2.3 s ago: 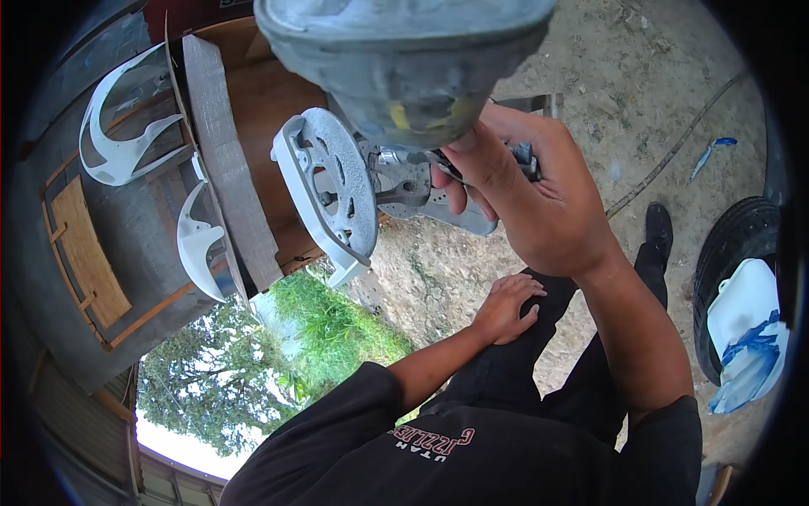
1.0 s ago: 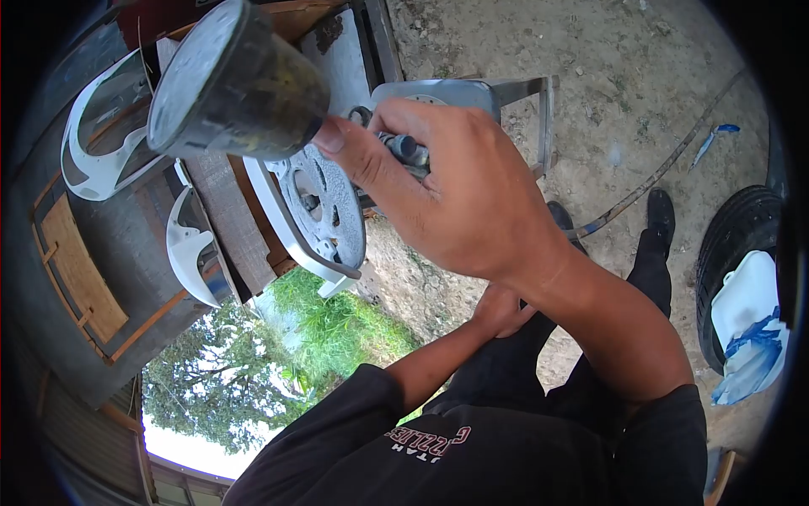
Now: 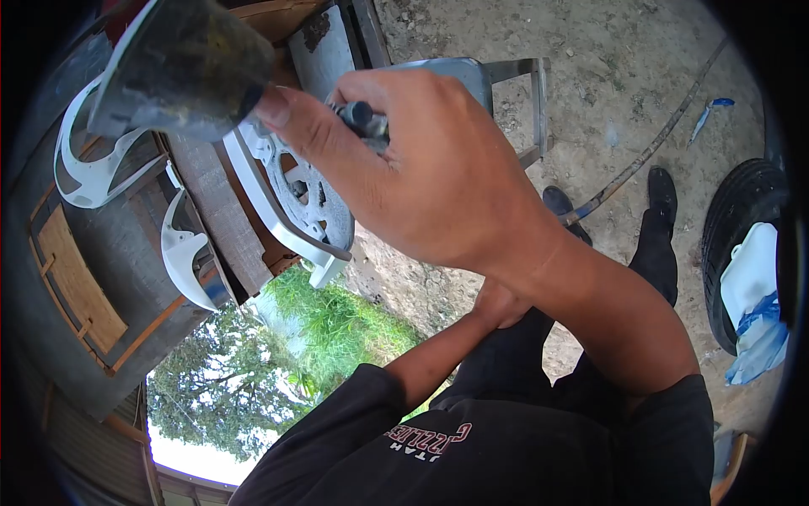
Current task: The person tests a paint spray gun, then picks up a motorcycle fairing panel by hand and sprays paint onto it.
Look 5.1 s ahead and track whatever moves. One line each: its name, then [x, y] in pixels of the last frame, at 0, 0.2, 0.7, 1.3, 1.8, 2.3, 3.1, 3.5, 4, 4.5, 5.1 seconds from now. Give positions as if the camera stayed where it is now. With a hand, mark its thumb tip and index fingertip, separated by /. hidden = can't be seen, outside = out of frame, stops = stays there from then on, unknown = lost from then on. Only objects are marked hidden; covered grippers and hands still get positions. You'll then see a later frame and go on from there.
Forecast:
paint spray gun with cup: [234, 82] [246, 38] [279, 82] [260, 106] outside [506, 281] [314, 188] [297, 142] [291, 163] [354, 211] [354, 260]
left hand: [544, 291]/[539, 263] [541, 293]/[538, 267] [539, 293]/[538, 269] [537, 285]/[543, 269] [549, 288]/[548, 274] [525, 346]/[527, 323] [583, 382]/[567, 326] [580, 349]/[565, 294] [579, 339]/[564, 283] [574, 340]/[561, 285] [562, 344]/[559, 314]
right hand: [278, 127]/[378, 169] [290, 101]/[375, 138] [323, 130]/[426, 178] [325, 143]/[400, 175] [318, 29]/[360, 85] [478, 336]/[484, 324] [327, 211]/[418, 203] [346, 133]/[407, 140] [348, 128]/[427, 151] [411, 186]/[496, 202] [416, 284]/[486, 257]

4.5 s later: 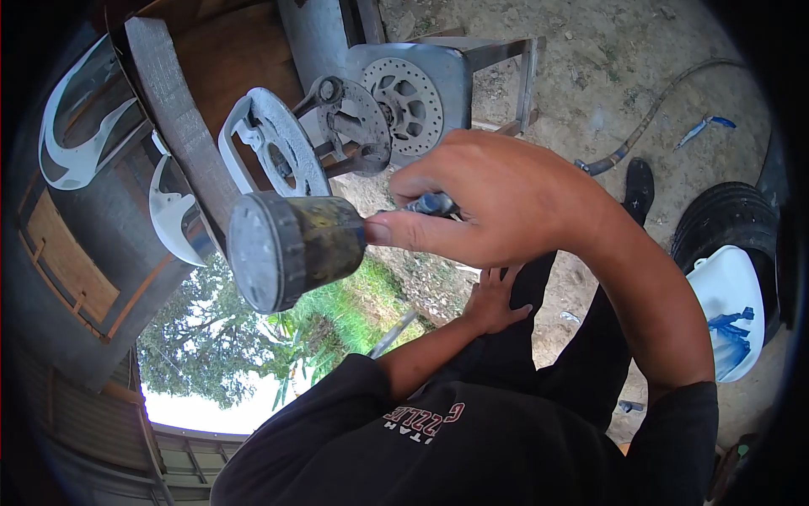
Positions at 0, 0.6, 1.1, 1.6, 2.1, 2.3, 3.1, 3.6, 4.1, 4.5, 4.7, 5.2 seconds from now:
paint spray gun with cup: [336, 237] [337, 277] [380, 316] [399, 381] [323, 375] [352, 373] [293, 356] [309, 376] [248, 345] [217, 290] [212, 277] [144, 311]
left hand: [527, 309]/[520, 259] [517, 311]/[517, 284] [509, 318]/[507, 275] [505, 320]/[505, 281] [476, 316]/[469, 277] [480, 310]/[472, 271] [505, 303]/[503, 272] [475, 313]/[477, 299] [474, 318]/[480, 309] [469, 319]/[475, 309] stops
right hand: [376, 231]/[447, 222] [376, 301]/[429, 275] [393, 343]/[423, 328] [391, 372]/[405, 350] [347, 380]/[368, 352] [372, 375]/[402, 350] [305, 362]/[325, 349] [311, 387]/[318, 382] [253, 374]/[283, 389] [225, 321]/[264, 325] [218, 309]/[260, 314] [163, 351]/[223, 372]

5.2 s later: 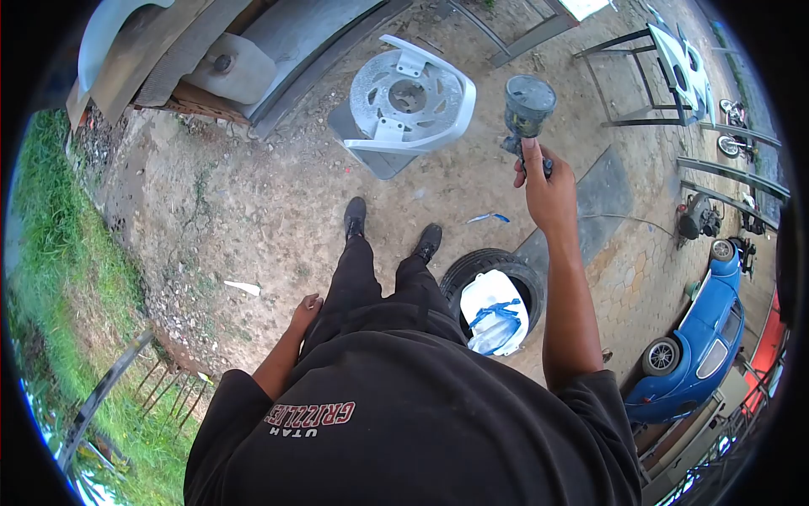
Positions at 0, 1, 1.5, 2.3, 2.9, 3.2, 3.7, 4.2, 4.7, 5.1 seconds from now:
paint spray gun with cup: [526, 119] [575, 151] [543, 182] [579, 220] [608, 138] [534, 49] outside outside [503, 27] [466, 9]
left hand: [322, 298]/[315, 293] [328, 296]/[322, 291] [351, 294]/[343, 287] [311, 184]/[299, 167] [426, 208]/[421, 216] [376, 269]/[368, 276] [469, 276]/[465, 277] [486, 281]/[481, 283] [475, 253]/[468, 260] [477, 267]/[473, 271]
right hand: [525, 138]/[522, 170] [572, 174]/[559, 194] [558, 207]/[555, 218] [574, 235]/[564, 240] [605, 154]/[593, 161] [556, 57]/[557, 72] outside outside [526, 29]/[528, 40] [492, 15]/[497, 28]

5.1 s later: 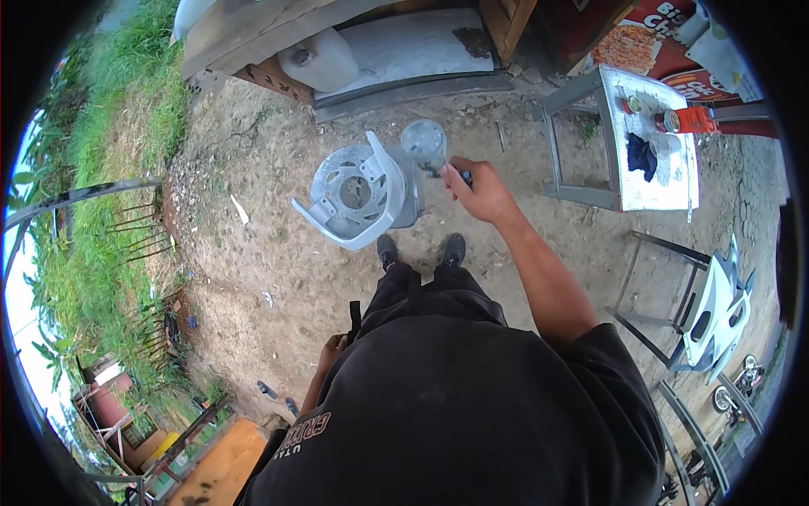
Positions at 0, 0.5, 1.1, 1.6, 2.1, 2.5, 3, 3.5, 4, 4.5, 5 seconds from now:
paint spray gun with cup: [429, 151] [428, 119] [451, 214] [423, 183] [363, 192] [419, 143] [434, 239] [467, 221] [389, 275] [385, 292] [330, 258]
left hand: [344, 336]/[346, 336] [350, 352]/[348, 347] [342, 339]/[342, 338] [345, 346]/[346, 344] [353, 339]/[351, 338] [349, 343]/[348, 342] [342, 331]/[341, 330] [341, 329]/[341, 329] [322, 307]/[323, 310] [300, 296]/[302, 299] [299, 287]/[304, 290]
right hand: [447, 169]/[453, 182] [437, 136]/[442, 154] [456, 232]/[455, 247] [435, 205]/[447, 212] [378, 209]/[417, 229] [425, 167]/[445, 185] [437, 258]/[437, 270] [464, 241]/[460, 248] [387, 293]/[395, 298] [372, 306]/[376, 305] [324, 280]/[336, 288]

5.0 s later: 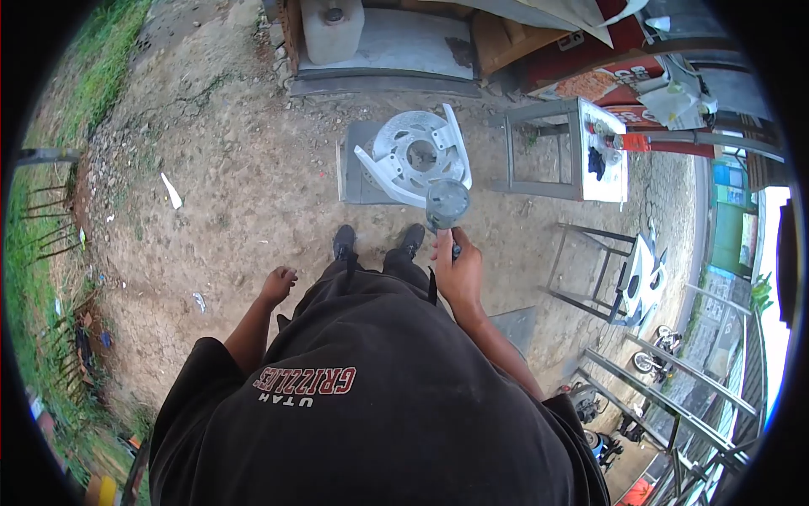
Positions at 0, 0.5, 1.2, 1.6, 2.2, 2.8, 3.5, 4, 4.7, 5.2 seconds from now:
paint spray gun with cup: [445, 209] [440, 185] [435, 204] [444, 198] [462, 211] [434, 223] [482, 240] [399, 177] [421, 206] [459, 272]
left hand: [294, 270]/[295, 274] [282, 292]/[284, 296] [291, 271]/[292, 275] [285, 295]/[286, 299] [291, 275]/[292, 279] [285, 277]/[285, 281] [287, 271]/[286, 275] [292, 281]/[293, 285] [297, 287]/[298, 291] [287, 276]/[285, 281]
right hand: [443, 231]/[439, 243] [436, 208]/[428, 223] [433, 225]/[436, 241] [440, 218]/[439, 233] [455, 230]/[444, 247] [432, 238]/[424, 249] [473, 255]/[460, 261] [412, 198]/[423, 211] [422, 226]/[424, 233] [454, 278]/[445, 279]

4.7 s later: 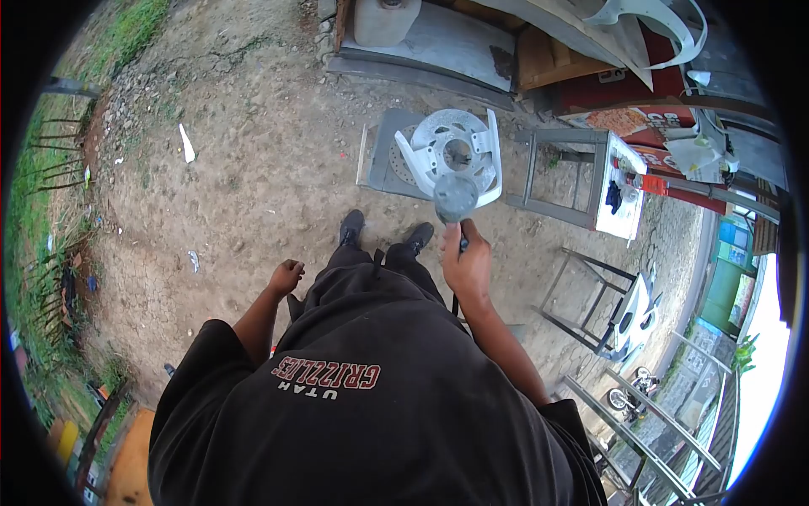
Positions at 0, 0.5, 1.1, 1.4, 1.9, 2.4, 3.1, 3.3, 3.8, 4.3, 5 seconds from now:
paint spray gun with cup: [455, 204] [475, 276] [476, 284] [461, 291] [367, 245] [370, 222] [361, 209] [366, 230] [362, 215] [377, 240] [379, 247]
left hand: [302, 263]/[302, 267] [294, 250]/[290, 255] [357, 101]/[355, 103] [329, 160]/[326, 161] [268, 120]/[268, 121] [216, 147]/[215, 146] [238, 166]/[231, 163] [242, 172]/[235, 169] [228, 180]/[222, 178] [232, 188]/[226, 186] [235, 199]/[229, 197]
right hand: [453, 224]/[452, 231] [470, 281]/[460, 281] [473, 294]/[477, 279] [459, 297]/[467, 284] [376, 250]/[393, 245] [376, 227]/[388, 225] [360, 215]/[370, 213] [369, 235]/[378, 231] [361, 219]/[370, 217] [376, 246]/[380, 241] [380, 254]/[384, 248]

